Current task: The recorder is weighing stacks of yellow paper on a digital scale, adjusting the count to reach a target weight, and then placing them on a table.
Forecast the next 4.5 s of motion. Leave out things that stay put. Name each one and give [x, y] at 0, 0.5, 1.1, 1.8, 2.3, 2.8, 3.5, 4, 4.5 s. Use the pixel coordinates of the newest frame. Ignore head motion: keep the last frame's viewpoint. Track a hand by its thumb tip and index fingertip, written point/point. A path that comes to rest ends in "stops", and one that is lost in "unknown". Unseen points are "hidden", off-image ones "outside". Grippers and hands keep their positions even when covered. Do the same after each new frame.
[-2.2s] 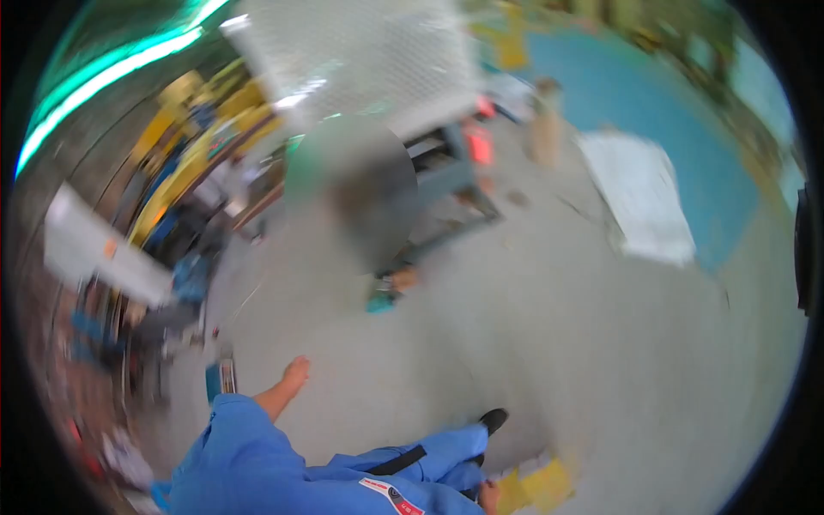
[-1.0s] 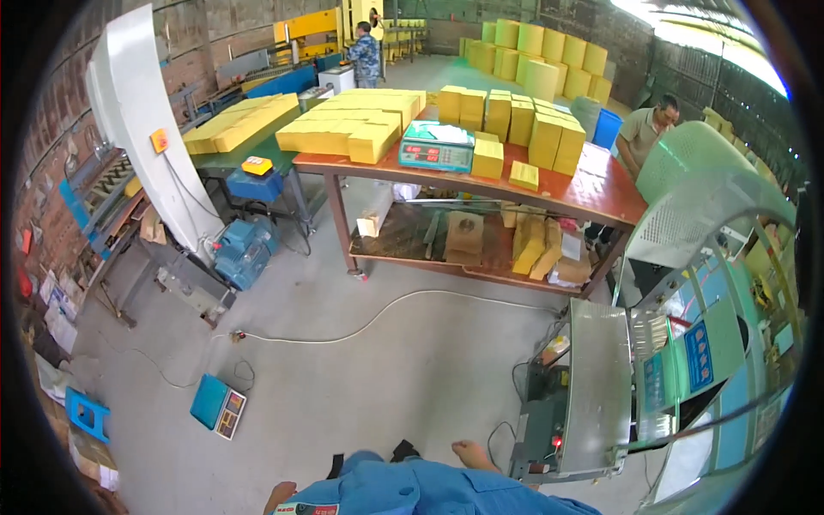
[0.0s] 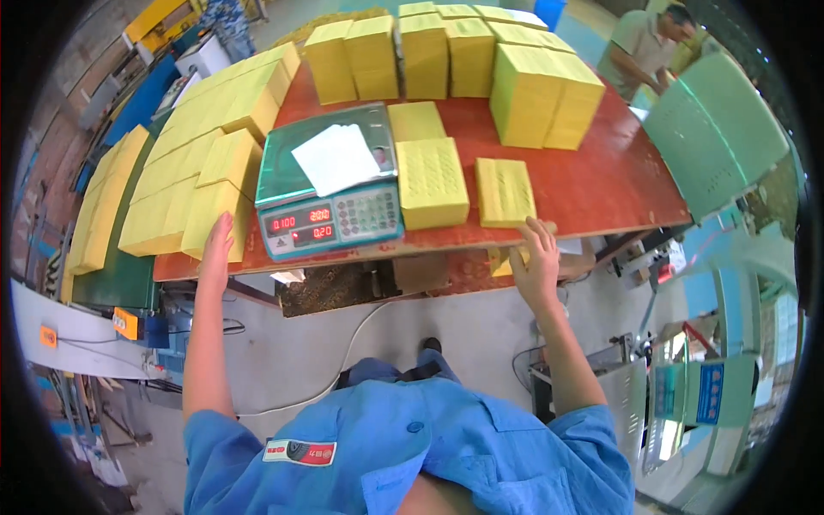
teal digital scale: [328, 183] [331, 186] [340, 189] [345, 144] stops
thin yellow paper stack: [505, 192] [513, 191] [543, 193] stops
tall double stack of yellow paper: [545, 98] [545, 98] [545, 98] [532, 92] [602, 107] [516, 89] stops
row of tall yellow paper stacks: [425, 57] [425, 57] [425, 57] [425, 57] [425, 57] [425, 57] [429, 50] [467, 62] [471, 66]
left hand: [219, 221]/[226, 215] [257, 165]/[272, 172] [275, 169]/[293, 176] [435, 71]/[437, 94] [575, 103]/[574, 111] [604, 96]/[596, 81] [270, 79]/[286, 83] [316, 76]/[326, 80] [331, 81]/[341, 86]
right hand: [516, 253]/[522, 229] [492, 208]/[490, 190] [476, 148]/[479, 134] [589, 114]/[577, 111] [640, 133]/[628, 131] [694, 180]/[694, 175] [576, 63]/[574, 69] [565, 57]/[566, 64] [570, 59]/[576, 61]

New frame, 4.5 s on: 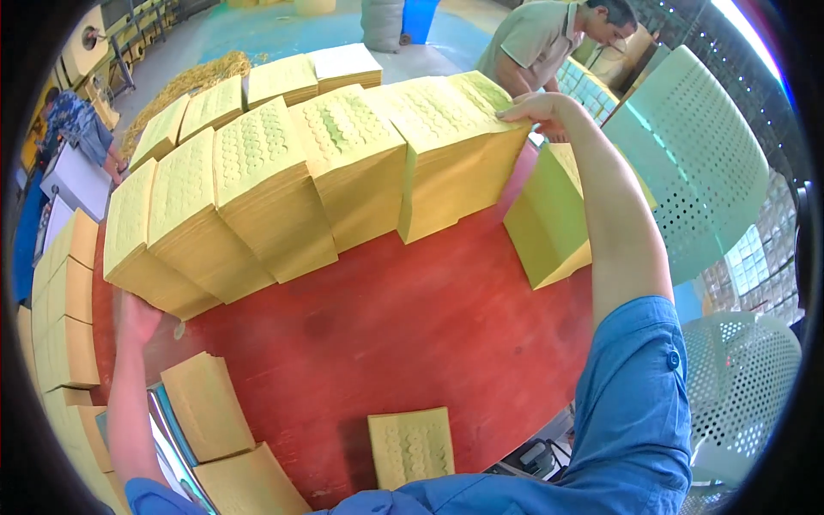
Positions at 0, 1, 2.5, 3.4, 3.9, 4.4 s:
teal digital scale: [165, 453] [165, 453] [165, 453] hidden [113, 471] [110, 465]
thin yellow paper stack: [412, 447] [412, 447] [412, 447] [303, 447] [295, 432] [212, 510]
medium yellow paper stack: [251, 485] [251, 485] [251, 485] [188, 449] [209, 473] [200, 470]
short yellow paper stack: [207, 407] [207, 407] [207, 407] [128, 380] [141, 395] [130, 412]
row of tall yellow paper stacks: [322, 178] [318, 183] [266, 177] stops
left hand: [131, 266]/[149, 258] [151, 251]/[170, 244] unknown
right hand: [496, 116]/[501, 112] [558, 123]/[569, 107] [475, 345]/[476, 317] [271, 503]/[258, 483] [263, 498]/[247, 478] outside

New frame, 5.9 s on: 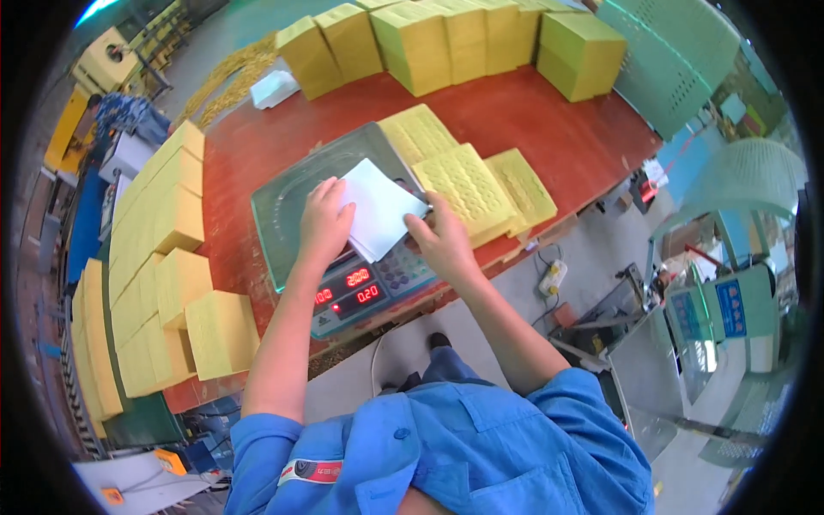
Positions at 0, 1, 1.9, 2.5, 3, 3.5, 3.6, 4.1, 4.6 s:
bunch of white paper slips: [379, 209] [550, 265] hidden hidden hidden hidden hidden hidden hidden
thick yellow paper stack: [221, 333] [221, 333] [221, 333] [221, 333] [221, 333] [221, 333] [221, 333] [250, 339] [305, 409]
left hand: [346, 207]/[335, 184] [418, 350]/[421, 328] [546, 410]/[557, 388] [605, 398]/[630, 382] [605, 410]/[629, 392] [605, 427]/[626, 405] [581, 429]/[600, 410] [265, 322]/[219, 298] [300, 422]/[257, 398]
right hand: [408, 219]/[424, 200] [555, 281]/[556, 273] [501, 460]/[502, 461] [586, 436]/[595, 430] [598, 408]/[605, 399] [548, 441]/[544, 435] [541, 435]/[538, 429] [427, 390]/[421, 384] [349, 429]/[335, 416]

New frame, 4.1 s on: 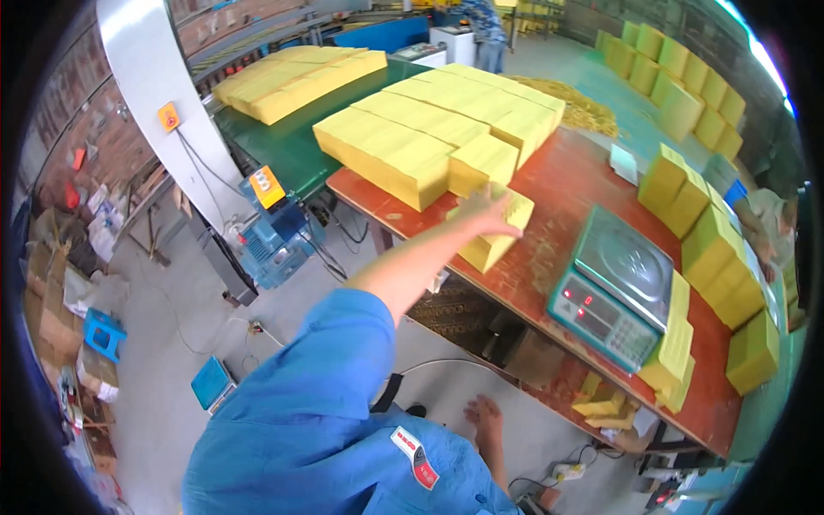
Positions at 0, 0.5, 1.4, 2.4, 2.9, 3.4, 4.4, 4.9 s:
thick yellow paper stack: [491, 228] [461, 301] [632, 241] [636, 247] stops
thick yellow paper stack: [484, 165] [484, 165] [484, 165] [498, 250] [493, 261] [483, 271] [667, 202] [668, 206]
left hand: [519, 236]/[511, 189] [475, 298]/[464, 249] [552, 216]/[544, 213] [440, 247]/[431, 226] [463, 258]/[464, 258] [440, 266]/[455, 266] [662, 159]/[648, 175] [663, 164]/[648, 185]
right hand: [480, 404]/[478, 397] [468, 347]/[462, 330] [638, 274]/[646, 242] [522, 240]/[527, 232] [515, 259]/[527, 255] [530, 270]/[535, 262] [684, 226]/[672, 221] [680, 233]/[669, 230]

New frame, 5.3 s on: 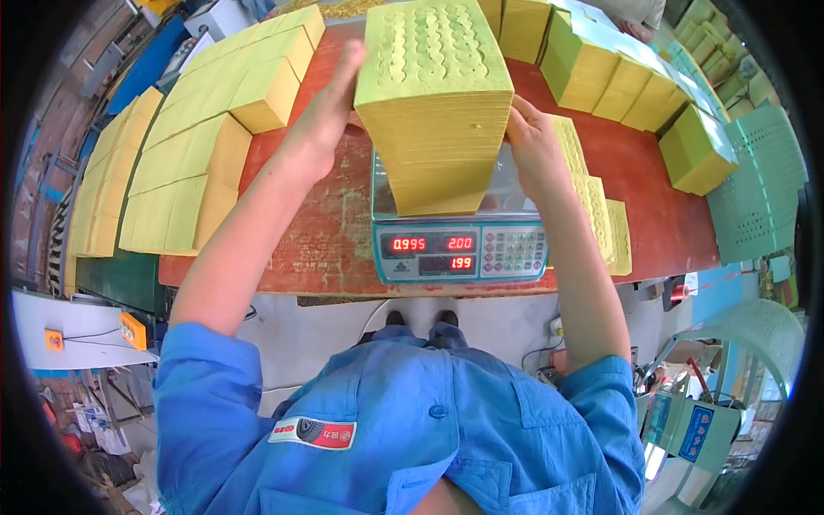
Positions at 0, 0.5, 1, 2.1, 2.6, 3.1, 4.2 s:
short yellow paper stack: [568, 144] [568, 144] [568, 144] [568, 144] [568, 144] [568, 144] [539, 147]
thick yellow paper stack: [439, 184] [449, 155] stops
thick yellow paper stack: [434, 84] [446, 69] [455, 97] [455, 97] [459, 50] [454, 81] [454, 81]
small batch of yellow sheets: hidden hidden hidden hidden [463, 15] [471, 10] [653, 244]
left hand: [357, 43]/[385, 66] [418, 86]/[429, 82] [257, 185]/[283, 171] [275, 91]/[306, 77] [437, 58]/[450, 30] [442, 48]/[450, 33] [533, 144]/[515, 126]
right hand: [498, 99]/[481, 94] [507, 76]/[474, 80] [595, 150]/[564, 127] [609, 220]/[582, 196] [561, 241]/[541, 224] [545, 227]/[519, 204] [657, 267]/[651, 252]

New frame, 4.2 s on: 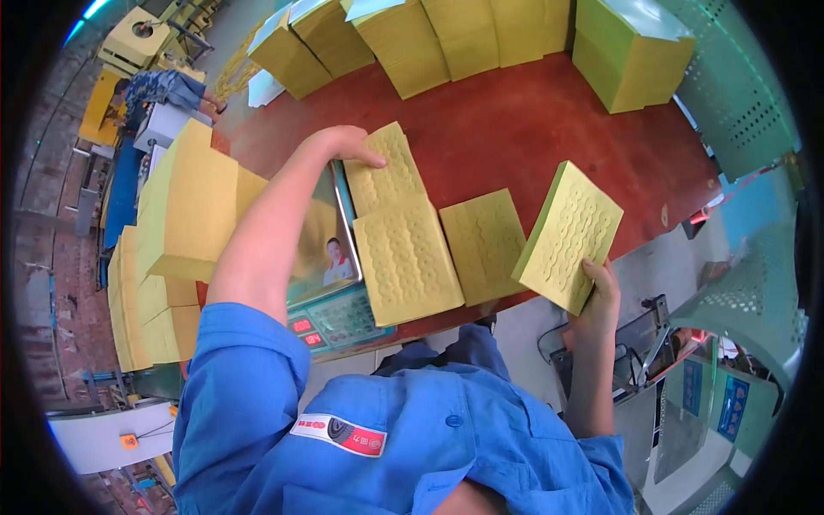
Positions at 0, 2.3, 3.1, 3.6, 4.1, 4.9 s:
short yellow paper stack: [385, 170] [427, 174] stops
small batch of yellow sheets: [568, 237] [418, 163] [418, 163] [418, 163] hidden hidden
small batch of yellow sheets: hidden hidden [171, 194] [163, 201] [374, 198] [472, 136]
left hand: [380, 169]/[369, 152] [301, 356]/[302, 348] [173, 240]/[167, 218] [163, 246]/[161, 237] [321, 357]/[307, 328] [250, 353]/[242, 333]
right hand: [588, 263]/[583, 237] [493, 148]/[482, 130] [354, 277]/[341, 262] [346, 276]/[333, 264] [392, 232]/[390, 185] [499, 134]/[491, 117]

